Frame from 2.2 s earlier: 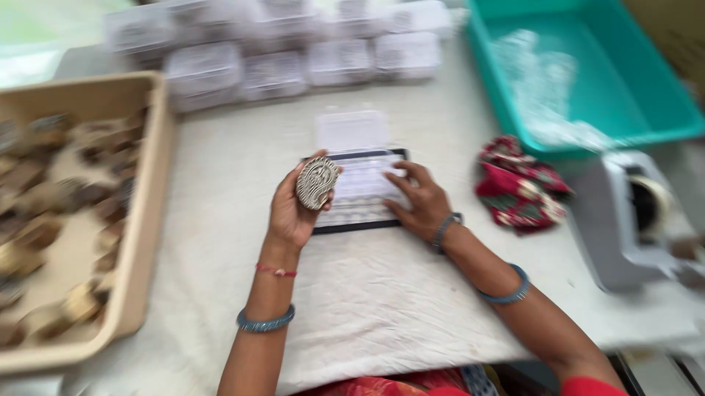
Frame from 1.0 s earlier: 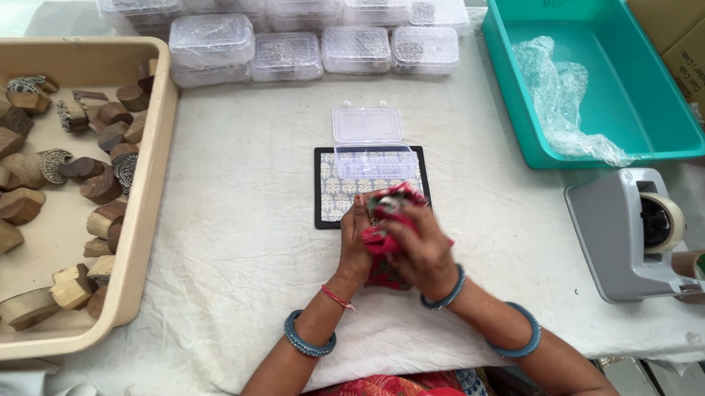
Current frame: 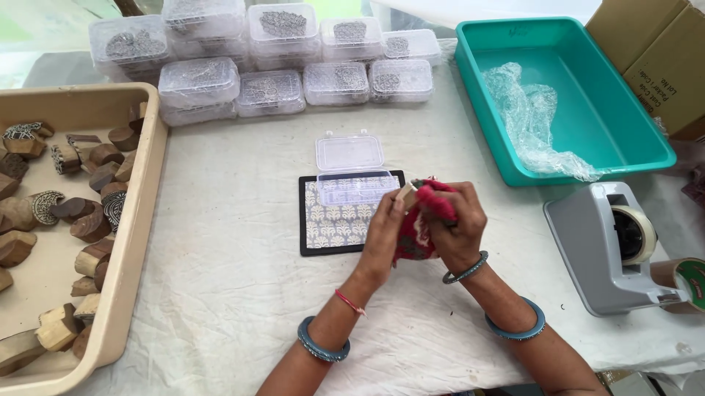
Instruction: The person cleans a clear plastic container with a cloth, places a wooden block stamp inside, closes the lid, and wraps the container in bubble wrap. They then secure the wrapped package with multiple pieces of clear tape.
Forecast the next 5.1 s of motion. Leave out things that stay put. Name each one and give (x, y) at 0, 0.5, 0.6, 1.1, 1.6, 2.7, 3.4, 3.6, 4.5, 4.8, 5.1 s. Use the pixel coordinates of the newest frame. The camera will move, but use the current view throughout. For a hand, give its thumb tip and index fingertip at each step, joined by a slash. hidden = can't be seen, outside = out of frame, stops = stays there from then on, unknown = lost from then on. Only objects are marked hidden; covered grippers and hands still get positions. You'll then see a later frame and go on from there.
carved paisley wooden block stamp: (407, 198) (399, 208) (397, 219) (401, 245) (399, 214) (406, 235) (412, 230) (391, 208) (402, 224) (417, 198) (387, 175)
red floral cloth: (422, 222) (455, 227) (469, 218) (433, 245) (446, 218) (432, 266) (427, 253) (442, 237) (492, 205) stops
clear plastic container with hinged lid: (355, 186) (355, 186) (355, 186) (355, 186) (355, 186) (355, 186) (355, 186) (355, 186) (355, 186) (355, 186) (347, 198)
left hand: (389, 196)/(412, 193) (374, 204)/(395, 188) (370, 200)/(397, 182) (382, 203)/(412, 194) (379, 202)/(402, 214) (409, 225)/(404, 190) (411, 223)/(379, 178) (382, 206)/(369, 179) (420, 236)/(379, 177) (367, 208)/(335, 168) (341, 218)/(328, 206)
right hand: (430, 207)/(429, 189) (475, 213)/(473, 198) (484, 193)/(489, 178) (415, 221)/(406, 216) (468, 176)/(464, 168) (438, 243)/(426, 217) (432, 210)/(423, 208) (456, 197)/(446, 197) (434, 253)/(424, 205) (420, 219)/(422, 191) (387, 194)/(396, 169)

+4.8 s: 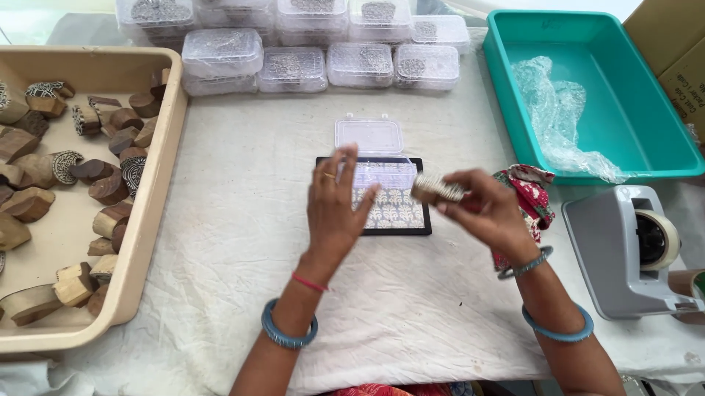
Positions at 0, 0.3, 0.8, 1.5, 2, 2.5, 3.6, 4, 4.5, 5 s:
carved paisley wooden block stamp: (437, 189) (407, 164) (370, 180) (371, 181) (371, 181) (371, 181) (371, 181) (366, 179) (364, 174) (362, 173)
clear plastic container with hinged lid: (380, 173) (367, 184) (363, 185) (368, 187) (367, 183) (371, 183) (371, 181) (366, 182) stops
left hand: (386, 195)/(358, 152) (357, 204)/(344, 191) (351, 213)/(344, 205) (353, 213)/(344, 201) (351, 212)/(315, 162) (330, 212)/(340, 177) (355, 212)/(343, 182) (353, 212)/(337, 181) (349, 200)/(335, 180) (347, 204)/(333, 172)
right hand: (438, 211)/(443, 182) (406, 184)/(417, 159) (375, 199)/(380, 170) (406, 138)/(415, 120) (408, 155)/(398, 155) (389, 205)/(385, 187) (387, 214)/(384, 163) (386, 214)/(394, 153) (386, 204)/(397, 152) (391, 191)/(396, 152)

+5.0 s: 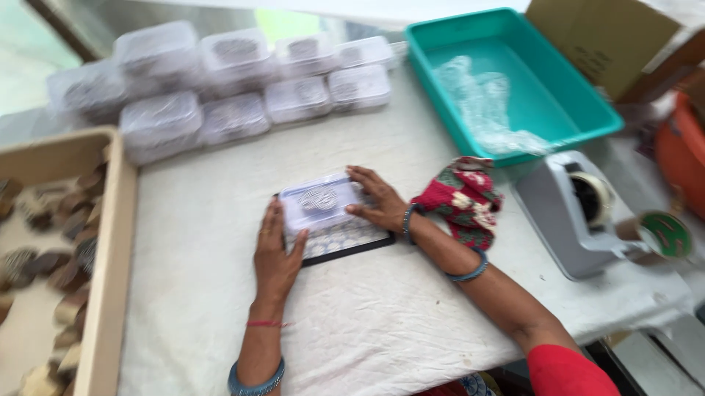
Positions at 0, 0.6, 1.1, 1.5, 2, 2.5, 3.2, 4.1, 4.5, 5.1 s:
clear bubble wrap sheet: (483, 108) (483, 108) (482, 91) (489, 91) (485, 101) (419, 161) (393, 160) (404, 163) (394, 165) (283, 144)
left hand: (307, 231)/(286, 203) (312, 229)/(295, 202) (309, 234)/(293, 204) (307, 235)/(291, 204) (335, 226)/(308, 188) (374, 172)/(369, 124) (322, 171)/(333, 154) (373, 215)/(311, 154) (309, 176)/(316, 172) (159, 161)/(177, 151)
right hand: (347, 209)/(345, 171) (387, 163)/(388, 143) (494, 94)/(511, 89) (474, 141)/(484, 113) (525, 86)/(518, 81) (471, 149)/(446, 106) (466, 145)/(493, 114) (480, 86)/(471, 93) (509, 78)/(500, 86) (379, 182)/(368, 148)

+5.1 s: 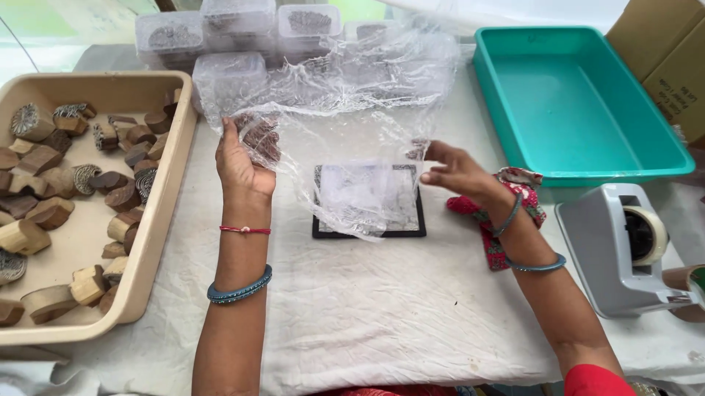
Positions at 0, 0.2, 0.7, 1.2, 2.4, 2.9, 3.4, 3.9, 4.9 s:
clear bubble wrap sheet: (339, 121) (335, 129) (374, 166) (364, 181) (351, 185) (356, 181) (355, 179) (354, 181) (355, 187)
left hand: (223, 116)/(240, 111) (225, 122)/(243, 117) (250, 176)/(269, 172) (269, 200)/(278, 195) (262, 223)/(249, 222) (369, 198)/(348, 150) (332, 217)/(307, 160) (264, 140)/(271, 127) (354, 220)/(332, 154)
right hand: (423, 176)/(418, 142) (404, 171)/(397, 162) (451, 94)/(453, 93) (467, 82)/(465, 88) (417, 157)/(420, 144) (365, 178)/(372, 148) (390, 210)/(401, 159) (402, 153)/(403, 136) (378, 218)/(383, 154)

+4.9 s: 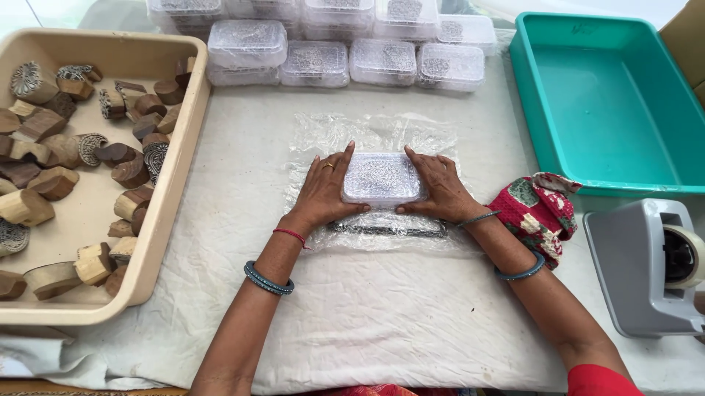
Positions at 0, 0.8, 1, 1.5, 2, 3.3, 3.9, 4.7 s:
clear bubble wrap sheet: (378, 183) (386, 179) (384, 174) (384, 178) (383, 164) stops
left hand: (372, 216)/(354, 143) (282, 144)/(285, 153) (325, 198)/(285, 172) (264, 196)/(234, 169) (316, 202)/(321, 180) (397, 157)/(392, 118) (382, 127)/(377, 148) (378, 185)/(377, 155)
right hand: (398, 216)/(409, 147) (473, 125)/(465, 129) (451, 222)/(466, 171) (465, 203)/(461, 190) (468, 184)/(466, 174) (431, 134)/(428, 152) (400, 181)/(403, 151) (419, 167)/(421, 163)

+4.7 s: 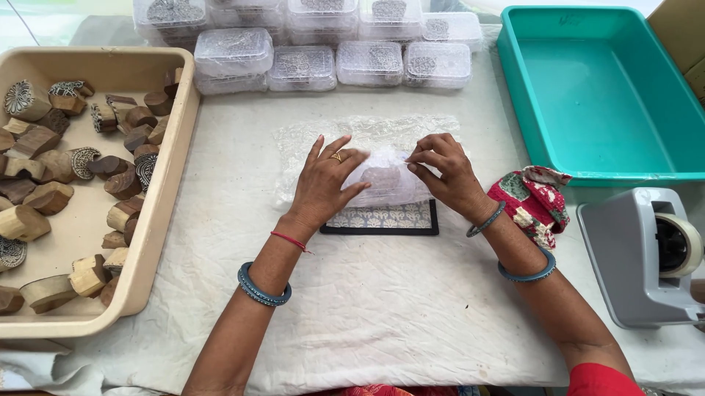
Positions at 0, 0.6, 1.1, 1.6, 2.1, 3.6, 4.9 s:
clear bubble wrap sheet: (372, 162) (371, 161) (372, 160) (370, 159) (374, 161) (361, 164) (373, 176)
left hand: (370, 187)/(368, 158) (351, 195)/(343, 173) (315, 163)/(301, 184) (362, 188)/(366, 162) (385, 206)/(385, 177) (389, 201)/(381, 171) (384, 197)/(373, 188)
right hand: (410, 168)/(411, 164) (420, 172)/(421, 169) (421, 163)/(420, 168) (421, 157)/(428, 162) (490, 148)/(509, 148) (394, 127)/(389, 113) (387, 187)/(383, 177)

